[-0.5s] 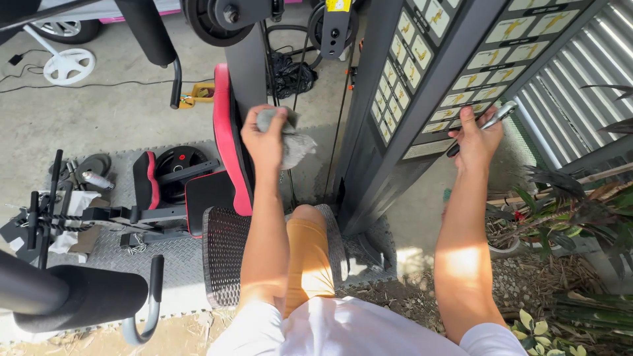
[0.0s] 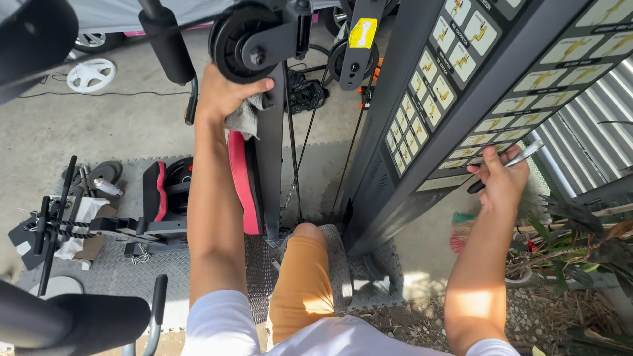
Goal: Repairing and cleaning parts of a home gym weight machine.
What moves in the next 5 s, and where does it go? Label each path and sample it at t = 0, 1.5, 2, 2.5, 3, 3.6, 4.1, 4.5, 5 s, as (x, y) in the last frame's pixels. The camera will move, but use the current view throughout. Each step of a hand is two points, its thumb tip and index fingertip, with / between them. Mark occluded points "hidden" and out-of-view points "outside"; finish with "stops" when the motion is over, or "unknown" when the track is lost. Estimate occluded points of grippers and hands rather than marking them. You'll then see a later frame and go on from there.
gray cleaning cloth: (245, 116) outside outside outside outside outside outside outside outside
ratchet wrench with black and red handle: (506, 166) (594, 122) outside outside hidden outside outside outside outside
left hand: (271, 85)/(255, 59) outside outside outside outside outside outside outside outside
right hand: (490, 145)/(497, 147) (594, 77)/(592, 70) outside outside unknown

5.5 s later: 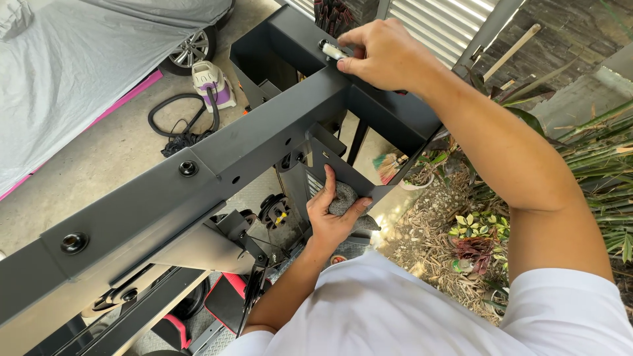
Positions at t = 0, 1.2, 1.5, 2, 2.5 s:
gray cleaning cloth: (342, 199) (391, 225) (418, 233) (415, 225) (436, 222)
ratchet wrench with black and red handle: (358, 64) hidden hidden (345, 84) (345, 84)
left hand: (370, 199)/(331, 163) (409, 274)/(408, 267) (440, 228)/(438, 224) (427, 208)/(425, 200) (426, 203)/(424, 193)
right hand: (341, 66)/(341, 44) (389, 225)/(382, 214) (468, 198)/(421, 187) (424, 235)/(422, 222) (437, 224)/(435, 212)

